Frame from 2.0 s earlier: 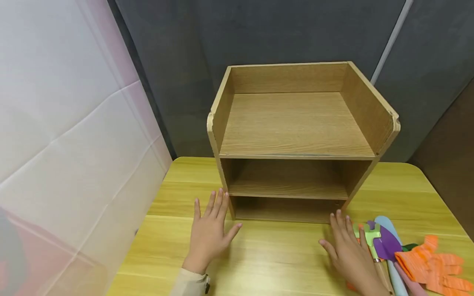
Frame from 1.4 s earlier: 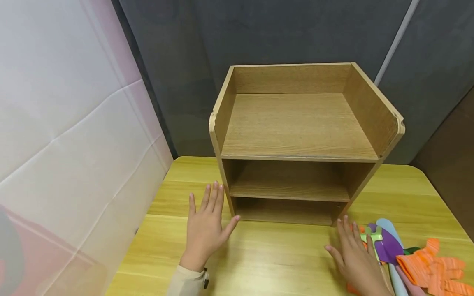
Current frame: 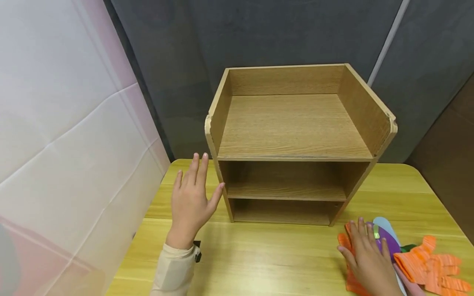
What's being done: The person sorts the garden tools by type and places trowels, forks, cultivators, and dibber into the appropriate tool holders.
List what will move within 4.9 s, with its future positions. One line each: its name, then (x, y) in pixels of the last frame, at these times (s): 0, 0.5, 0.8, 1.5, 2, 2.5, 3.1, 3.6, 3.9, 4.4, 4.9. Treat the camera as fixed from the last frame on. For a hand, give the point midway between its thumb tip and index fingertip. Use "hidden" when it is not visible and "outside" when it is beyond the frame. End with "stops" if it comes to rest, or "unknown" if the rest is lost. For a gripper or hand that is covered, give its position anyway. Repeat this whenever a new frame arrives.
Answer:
light green hand rake with wooden handle: (376, 233) (376, 233) (376, 233) (376, 233) (376, 233) (376, 233) (376, 233) (376, 233) (376, 233) (366, 235) (364, 237)
left hand: (205, 170) (206, 163) (207, 162) stops
right hand: (334, 231) (341, 232) (347, 232) (358, 234) (359, 240) (362, 242) (366, 253) (360, 257) stops

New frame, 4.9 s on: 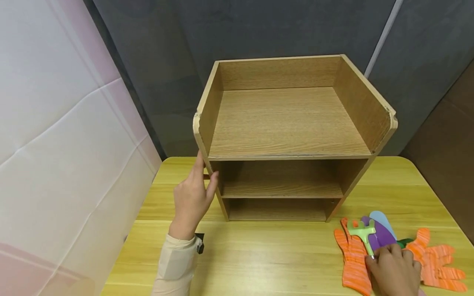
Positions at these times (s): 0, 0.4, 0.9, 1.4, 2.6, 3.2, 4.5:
light green hand rake with wooden handle: (372, 256) (374, 254) (378, 254) (382, 251) (385, 247) (380, 247) (381, 242)
right hand: (357, 255) (360, 253) (363, 251) (367, 247) (371, 240) (365, 238) (367, 235)

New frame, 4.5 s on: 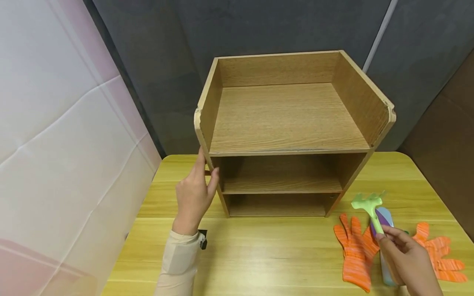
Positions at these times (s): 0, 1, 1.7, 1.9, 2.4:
light green hand rake with wooden handle: (381, 234) (377, 231) (365, 215) (366, 208) (362, 196)
right hand: (366, 229) (359, 226) (349, 209) (349, 204) (344, 194)

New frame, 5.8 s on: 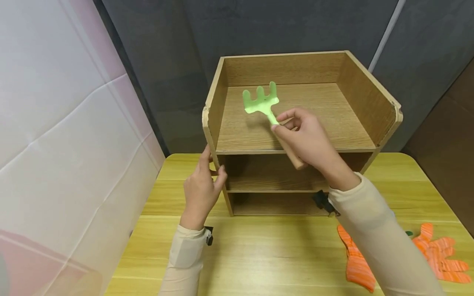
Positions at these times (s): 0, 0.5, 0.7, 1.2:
right hand: (264, 125) (257, 124) (255, 123) (256, 119)

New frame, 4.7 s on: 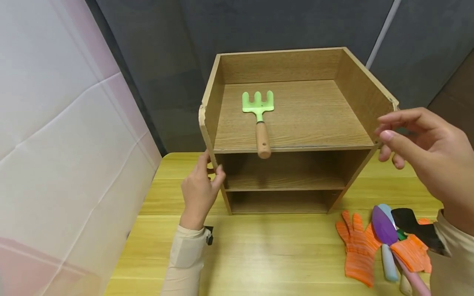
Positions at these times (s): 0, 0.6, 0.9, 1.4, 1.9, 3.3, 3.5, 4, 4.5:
orange gardening glove: (416, 252) (416, 252) (416, 252) (416, 252) (416, 252) (416, 252) (416, 252) (416, 252) (427, 244)
right hand: (370, 130) (394, 148) (405, 158) (411, 185) (410, 204) (423, 234) (421, 238) (419, 248) (420, 254)

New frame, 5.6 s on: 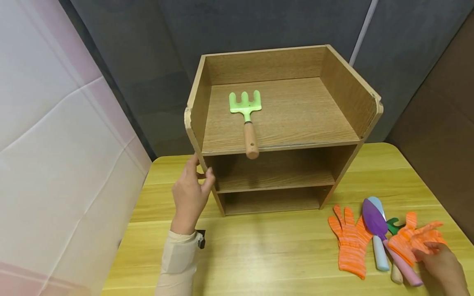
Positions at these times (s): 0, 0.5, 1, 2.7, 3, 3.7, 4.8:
orange gardening glove: (415, 240) (415, 240) (415, 240) (420, 236) (419, 234) hidden (367, 217)
right hand: (411, 247) (413, 245) (415, 245) (423, 233) (423, 230) unknown

